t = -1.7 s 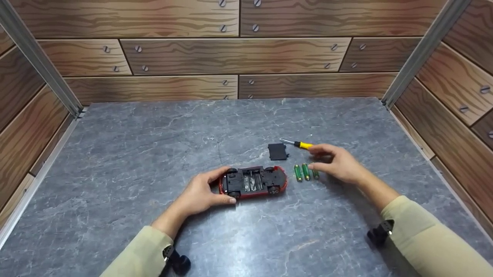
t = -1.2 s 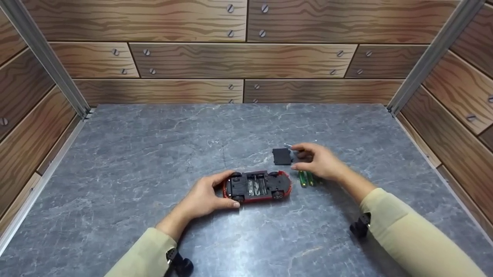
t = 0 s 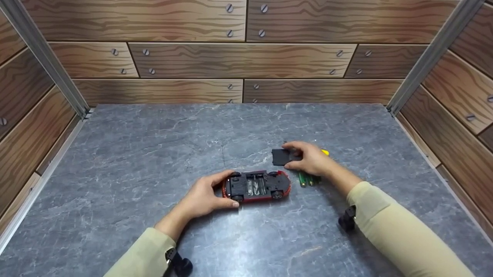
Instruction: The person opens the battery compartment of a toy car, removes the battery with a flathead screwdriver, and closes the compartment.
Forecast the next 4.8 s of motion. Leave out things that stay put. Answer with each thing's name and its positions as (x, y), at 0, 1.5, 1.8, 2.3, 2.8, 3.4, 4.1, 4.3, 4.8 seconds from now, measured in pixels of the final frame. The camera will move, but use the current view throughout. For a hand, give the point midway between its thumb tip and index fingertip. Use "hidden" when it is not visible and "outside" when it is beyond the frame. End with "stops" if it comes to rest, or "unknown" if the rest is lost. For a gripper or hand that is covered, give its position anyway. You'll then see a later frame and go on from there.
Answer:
black battery cover: (281, 157) (281, 157) (277, 161) (269, 173) (263, 178) (257, 182) stops
right hand: (289, 159) (291, 160) (288, 164) (280, 175) (274, 179) (269, 182) stops

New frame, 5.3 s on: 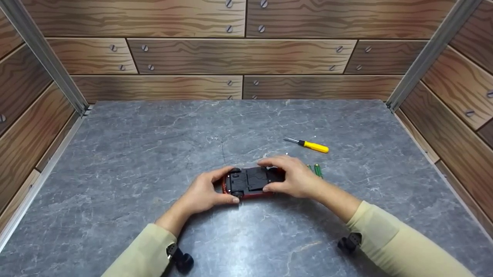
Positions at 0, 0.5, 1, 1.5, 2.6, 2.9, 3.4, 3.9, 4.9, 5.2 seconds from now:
right hand: (267, 179) (267, 179) (267, 178) (266, 178) (267, 181) (269, 180) (270, 181) (270, 182) (287, 180) (288, 181)

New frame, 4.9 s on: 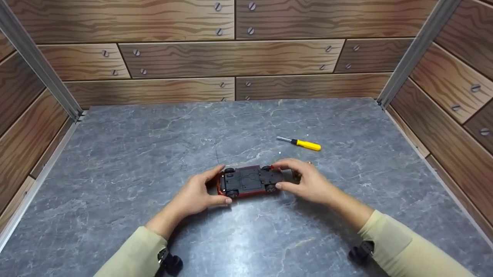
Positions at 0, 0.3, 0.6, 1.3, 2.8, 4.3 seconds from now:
red toy car: (250, 181) (251, 181) (251, 181) (251, 181) (253, 177) (250, 152)
left hand: (235, 185) (230, 186) (231, 185) (233, 187) (233, 183) (225, 154)
right hand: (280, 178) (281, 180) (283, 181) (283, 181) (286, 177) (291, 154)

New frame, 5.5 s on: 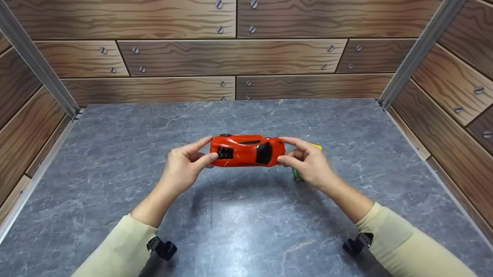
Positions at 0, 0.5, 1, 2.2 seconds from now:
red toy car: (247, 151) (244, 155) (243, 158) (240, 165)
left hand: (224, 149) (223, 154) (225, 162) (223, 167)
right hand: (285, 153) (280, 156) (276, 160) (271, 166)

